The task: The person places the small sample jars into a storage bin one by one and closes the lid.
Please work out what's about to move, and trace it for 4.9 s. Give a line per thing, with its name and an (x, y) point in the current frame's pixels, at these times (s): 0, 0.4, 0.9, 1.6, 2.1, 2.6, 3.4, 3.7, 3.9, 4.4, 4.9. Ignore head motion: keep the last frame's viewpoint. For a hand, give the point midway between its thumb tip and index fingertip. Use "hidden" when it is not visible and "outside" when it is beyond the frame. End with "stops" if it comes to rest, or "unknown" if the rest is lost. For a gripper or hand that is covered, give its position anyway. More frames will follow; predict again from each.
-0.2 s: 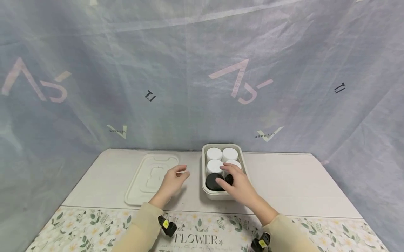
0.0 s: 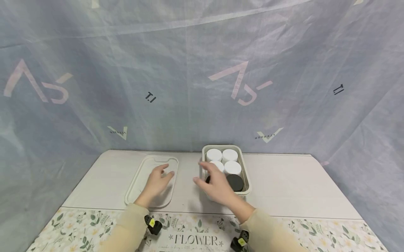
white storage bin lid: (153, 180) (153, 180) (154, 180) (160, 175) (164, 178) (174, 180) (186, 174) (191, 172) (196, 170) (213, 165) (224, 165)
left hand: (170, 168) (144, 169) (136, 173) (139, 165) (151, 161) (169, 162) (176, 175) (174, 173) (174, 169) (186, 161) (200, 157)
right hand: (197, 171) (174, 172) (172, 174) (180, 172) (171, 166) (173, 159) (195, 157) (206, 154) (213, 153) (234, 153) (247, 156)

